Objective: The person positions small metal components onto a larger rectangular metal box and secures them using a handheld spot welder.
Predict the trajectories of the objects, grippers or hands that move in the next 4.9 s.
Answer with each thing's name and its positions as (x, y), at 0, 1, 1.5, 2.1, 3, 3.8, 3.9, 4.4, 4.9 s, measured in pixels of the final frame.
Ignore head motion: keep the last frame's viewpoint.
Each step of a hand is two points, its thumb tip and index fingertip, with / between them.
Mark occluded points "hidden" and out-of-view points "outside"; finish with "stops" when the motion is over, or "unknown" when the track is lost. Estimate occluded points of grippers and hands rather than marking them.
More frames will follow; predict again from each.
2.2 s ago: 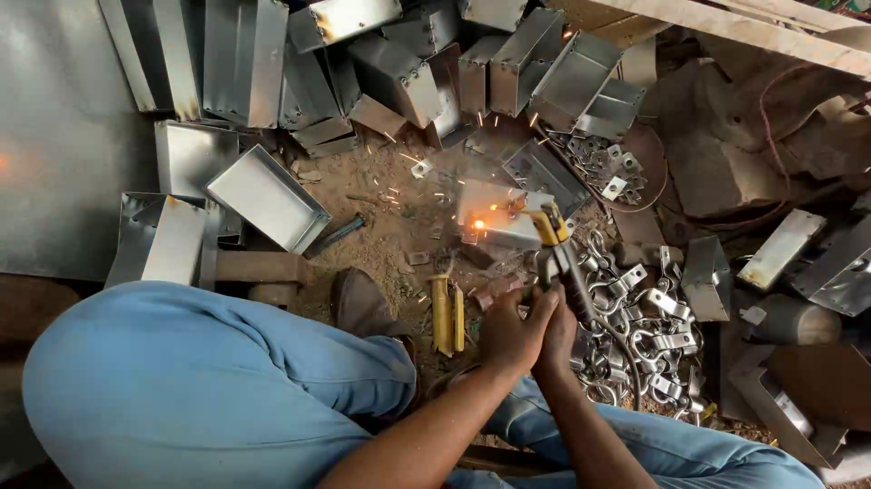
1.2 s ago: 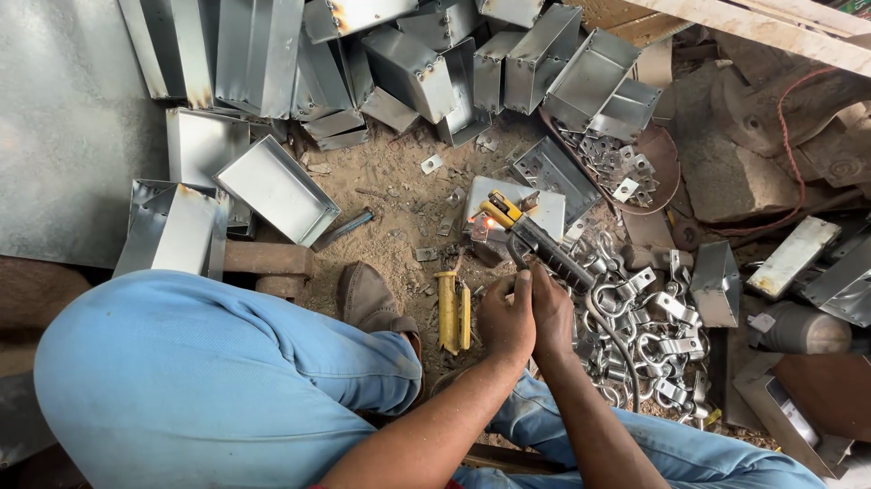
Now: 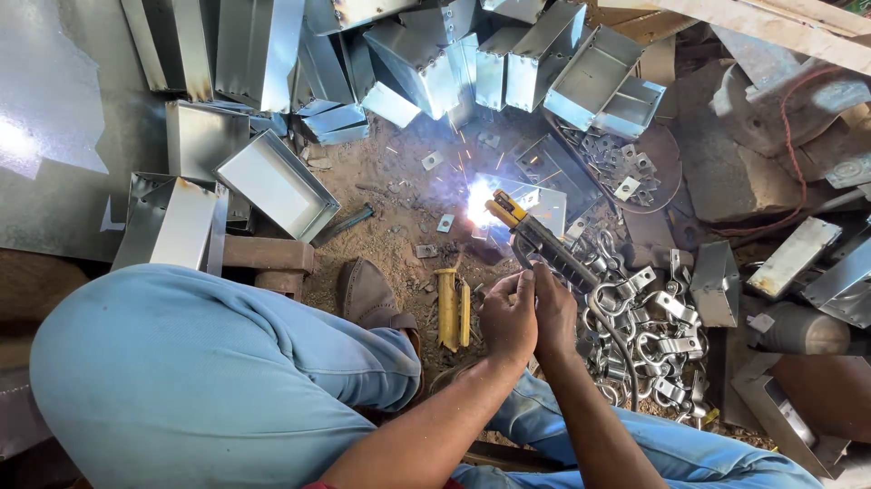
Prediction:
yellow and black welding electrode holder: (540, 240) (731, 321) (832, 313) (677, 260) (638, 244) (638, 248) (640, 247) (628, 247) (627, 245)
left hand: (528, 273)/(526, 274) (571, 300)/(574, 283) (579, 184)/(579, 177) (555, 186)/(559, 177) (554, 181)/(548, 166) stops
right hand: (528, 282)/(531, 274) (753, 335)/(741, 331) (786, 327)/(785, 324) (656, 279)/(648, 277) (608, 269)/(610, 272) (605, 274)/(611, 271) (607, 273)/(611, 272) (602, 271)/(599, 277) (601, 271)/(598, 277)

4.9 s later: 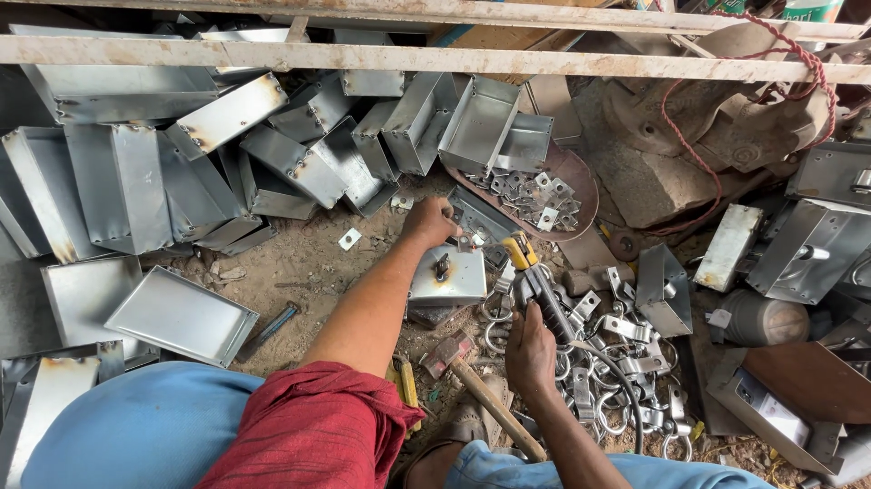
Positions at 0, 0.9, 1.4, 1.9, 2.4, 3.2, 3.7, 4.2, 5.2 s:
yellow and black welding electrode holder: (535, 281) (536, 279) (535, 279) (534, 281) (534, 281) (556, 280) (536, 282) (536, 281) (556, 277)

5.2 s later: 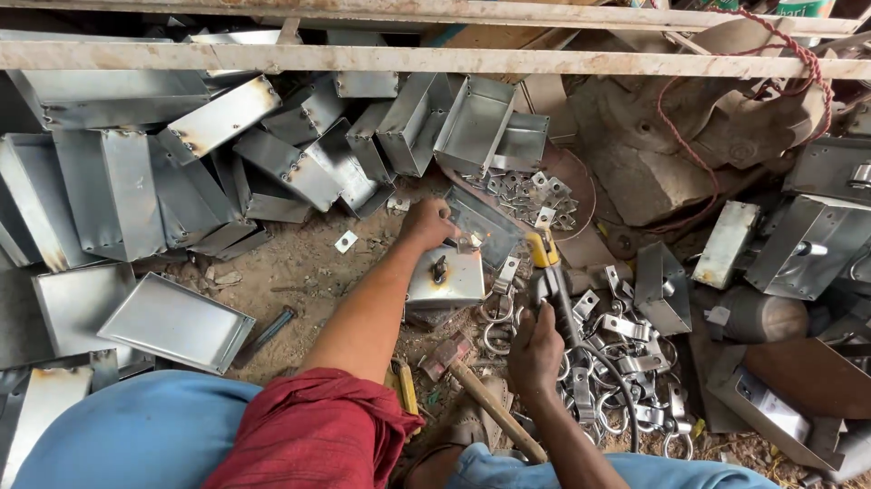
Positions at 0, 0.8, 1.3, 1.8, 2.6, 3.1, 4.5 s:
yellow and black welding electrode holder: (554, 278) (536, 280) (535, 280) (557, 279) (545, 277) (539, 280) (514, 257)
left hand: (457, 234)/(443, 221) (460, 233)/(445, 222) (447, 217)/(446, 214) (460, 233)/(443, 222) (459, 231)/(445, 223) (456, 212)/(449, 207) outside/(372, 458)
right hand: (528, 312)/(529, 317) (518, 313)/(519, 319) (517, 318)/(524, 308) (530, 311)/(530, 311) (523, 310)/(528, 310) (520, 312)/(526, 309) (508, 294)/(513, 287)

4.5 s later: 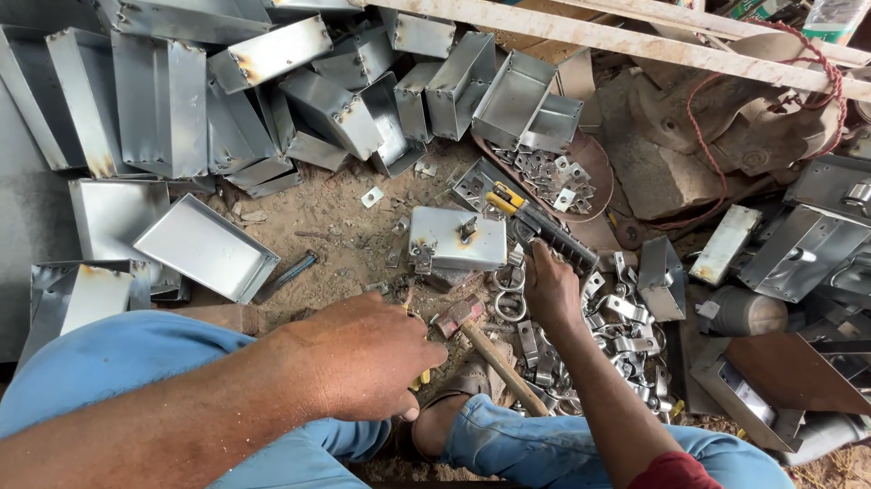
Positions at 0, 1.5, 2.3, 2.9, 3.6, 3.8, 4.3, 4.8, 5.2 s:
yellow and black welding electrode holder: (539, 224) (550, 230) (547, 235) (549, 241) (545, 240) (547, 242) (562, 241) stops
left hand: (407, 427)/(410, 371) (399, 433)/(403, 381) (398, 436)/(400, 380) (394, 433)/(401, 380) (394, 436)/(398, 381) (395, 436)/(396, 382) (392, 431)/(406, 380) stops
right hand: (528, 259)/(533, 254) (537, 262)/(541, 258) (533, 268)/(537, 268) (537, 285)/(537, 265) (535, 279)/(535, 266) (535, 275)/(538, 268) (545, 266)/(551, 272) (543, 272)/(550, 271) (548, 273)/(547, 281)

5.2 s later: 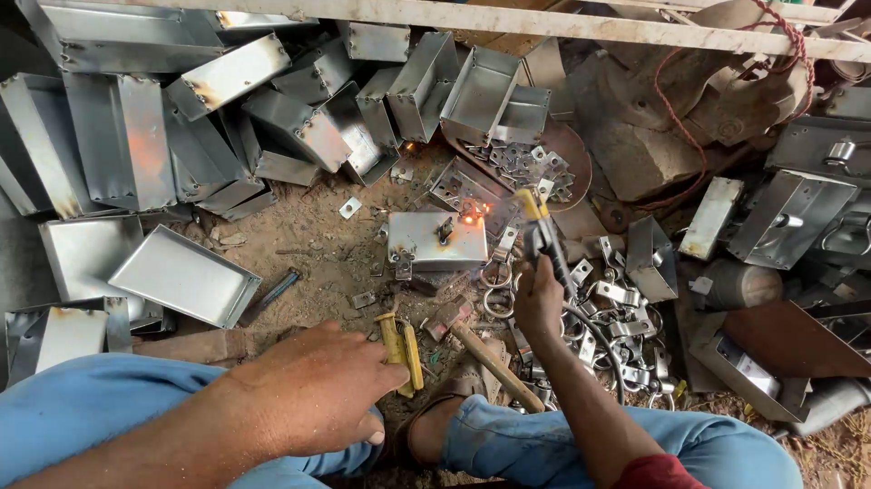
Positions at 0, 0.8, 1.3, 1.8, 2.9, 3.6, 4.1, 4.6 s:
yellow and black welding electrode holder: (544, 236) (537, 240) (536, 241) (539, 247) (552, 306) (542, 305) (540, 301) (528, 297)
left hand: (369, 440)/(386, 393) (373, 445)/(387, 394) (373, 442)/(380, 394) (374, 447)/(384, 395) (469, 481)/(469, 443) (438, 415)/(444, 368) (413, 417)/(415, 373) (412, 416)/(415, 370)
right hand: (530, 264)/(530, 272) (520, 267)/(524, 269) (519, 269)/(523, 270) (523, 275)/(529, 263) (555, 293)/(560, 316) (529, 291)/(547, 313) (522, 288)/(538, 318) (520, 289)/(538, 321)

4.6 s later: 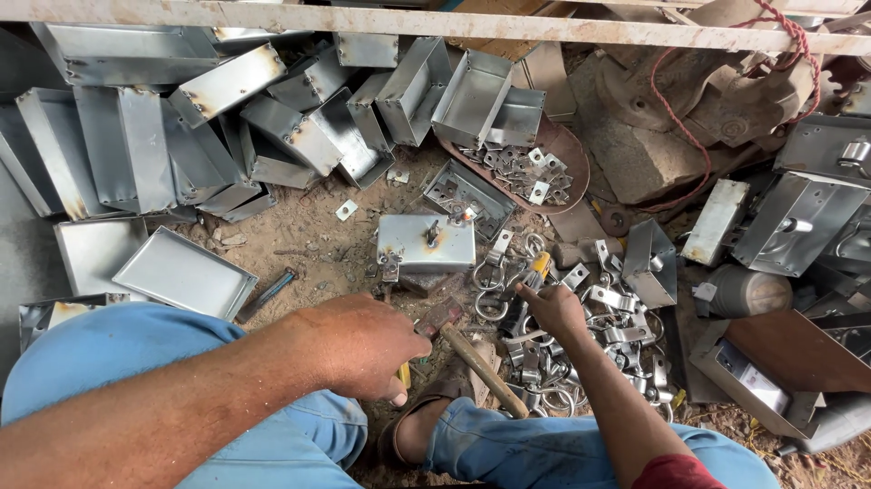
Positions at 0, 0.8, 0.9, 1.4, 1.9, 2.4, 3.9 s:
rectangular metal box with protruding pin: (426, 243) (426, 243) (426, 243) (423, 245) (417, 249) (430, 255) (437, 341)
left hand: (396, 409)/(403, 364) (404, 200)/(394, 200) (411, 184)/(393, 185) (398, 197)/(383, 223) (373, 224)/(358, 236) (407, 227)/(406, 227) (441, 273)/(437, 278)
right hand: (519, 286)/(538, 317) (535, 382)/(534, 358) (522, 387)/(520, 366) (505, 372)/(506, 355) (500, 374)/(503, 352) (500, 374)/(505, 356) (446, 299)/(448, 290)

